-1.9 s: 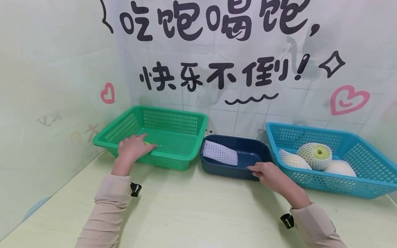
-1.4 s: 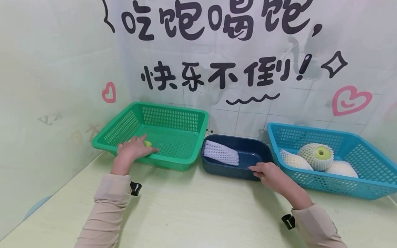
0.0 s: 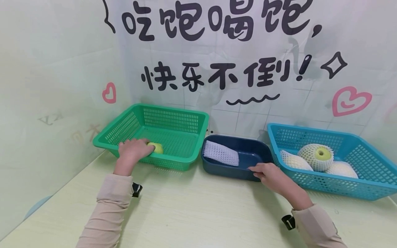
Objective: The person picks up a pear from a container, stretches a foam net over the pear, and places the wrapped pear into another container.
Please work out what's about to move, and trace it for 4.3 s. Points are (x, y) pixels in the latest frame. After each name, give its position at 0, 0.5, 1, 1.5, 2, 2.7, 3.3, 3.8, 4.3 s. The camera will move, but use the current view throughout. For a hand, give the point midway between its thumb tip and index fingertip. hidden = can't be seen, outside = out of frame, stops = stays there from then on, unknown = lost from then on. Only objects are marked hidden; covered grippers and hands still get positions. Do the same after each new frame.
green pear: (156, 149) (161, 148) (169, 148) (184, 151) (184, 152) (184, 150) (184, 152) stops
left hand: (146, 142) (149, 141) (161, 139) (180, 146) (183, 148) (178, 151) (182, 150) (183, 152) (179, 153)

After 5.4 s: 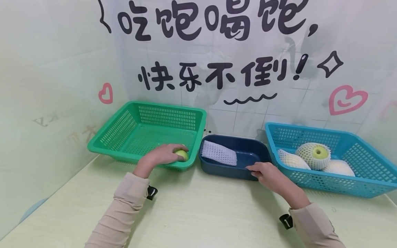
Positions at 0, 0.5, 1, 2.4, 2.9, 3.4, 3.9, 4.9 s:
green pear: (181, 154) (181, 143) (180, 139) (222, 181) (230, 198) (225, 198) stops
left hand: (181, 153) (182, 141) (182, 137) (222, 185) (229, 202) (220, 194) (219, 198) (212, 199)
right hand: (244, 171) (244, 171) (244, 171) (243, 171) (244, 171) (244, 171) (243, 172) (234, 165)

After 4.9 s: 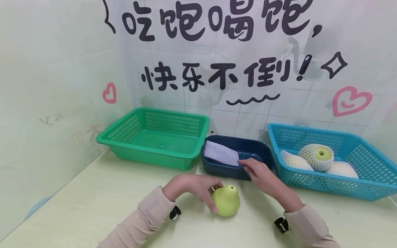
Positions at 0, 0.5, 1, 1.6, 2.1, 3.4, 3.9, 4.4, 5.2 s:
white foam net sleeve: (221, 154) (221, 154) (221, 154) (221, 154) (221, 152) (226, 157) (239, 138) (241, 144) (253, 148)
right hand: (236, 166) (236, 172) (235, 172) (232, 171) (231, 166) (237, 166) (246, 150) (251, 150) (250, 163)

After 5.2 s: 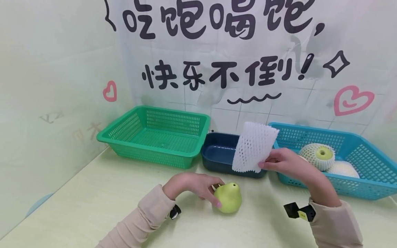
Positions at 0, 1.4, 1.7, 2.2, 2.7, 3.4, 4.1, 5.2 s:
white foam net sleeve: (254, 147) (246, 164) (249, 164) (247, 167) (241, 175) (236, 181) (232, 185) (232, 187)
right hand: (251, 163) (244, 179) (250, 154) (247, 150) (242, 158) (235, 165) (233, 168) (231, 168)

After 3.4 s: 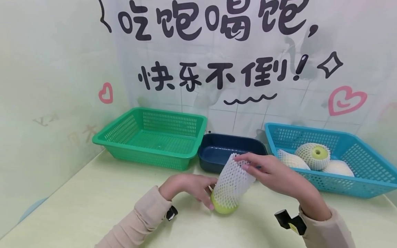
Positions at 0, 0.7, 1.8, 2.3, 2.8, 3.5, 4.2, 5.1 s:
green pear: (225, 198) (225, 198) (226, 198) (226, 198) (226, 198) (225, 199) (233, 168) (227, 159)
white foam net sleeve: (233, 181) (229, 185) (229, 187) (229, 188) (228, 189) (228, 192) (232, 159) (224, 152)
left hand: (213, 196) (214, 196) (216, 195) (214, 198) (212, 200) (212, 199) (220, 181) (222, 154)
right hand: (232, 165) (230, 168) (228, 168) (232, 173) (226, 194) (226, 201) (234, 169) (228, 161)

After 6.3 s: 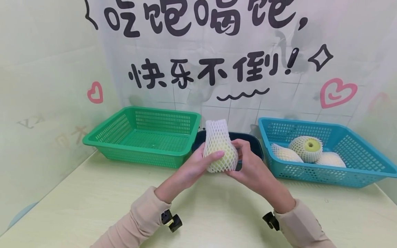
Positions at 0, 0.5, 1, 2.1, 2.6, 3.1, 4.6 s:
green pear: (221, 154) (221, 150) (217, 145) (215, 143) (220, 150) (226, 153) (296, 141)
white foam net sleeve: (220, 147) (220, 144) (216, 141) (214, 138) (220, 145) (225, 148) (291, 141)
left hand: (215, 146) (214, 143) (211, 141) (208, 140) (214, 146) (216, 146) (216, 152)
right hand: (223, 157) (225, 153) (226, 149) (229, 152) (224, 149) (223, 152) (294, 137)

